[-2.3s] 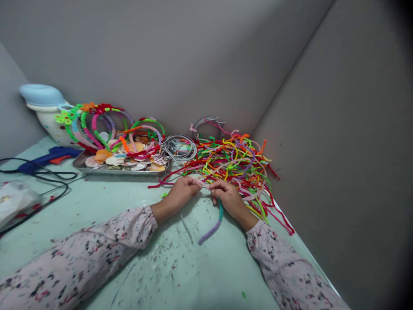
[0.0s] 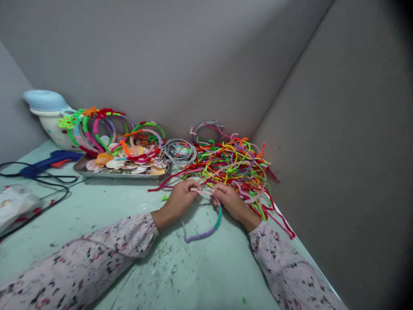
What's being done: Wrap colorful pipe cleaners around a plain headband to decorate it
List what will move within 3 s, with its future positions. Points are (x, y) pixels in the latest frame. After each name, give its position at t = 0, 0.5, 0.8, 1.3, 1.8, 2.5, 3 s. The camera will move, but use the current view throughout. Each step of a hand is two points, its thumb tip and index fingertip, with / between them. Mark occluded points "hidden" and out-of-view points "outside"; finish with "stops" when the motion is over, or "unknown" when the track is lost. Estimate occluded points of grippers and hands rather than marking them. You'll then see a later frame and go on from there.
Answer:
left hand: (198, 193)/(202, 192) (196, 184)/(199, 189) (195, 180)/(199, 184) (201, 188)/(199, 190) (200, 185)/(199, 190) (201, 186)/(200, 190) (202, 187)/(206, 194)

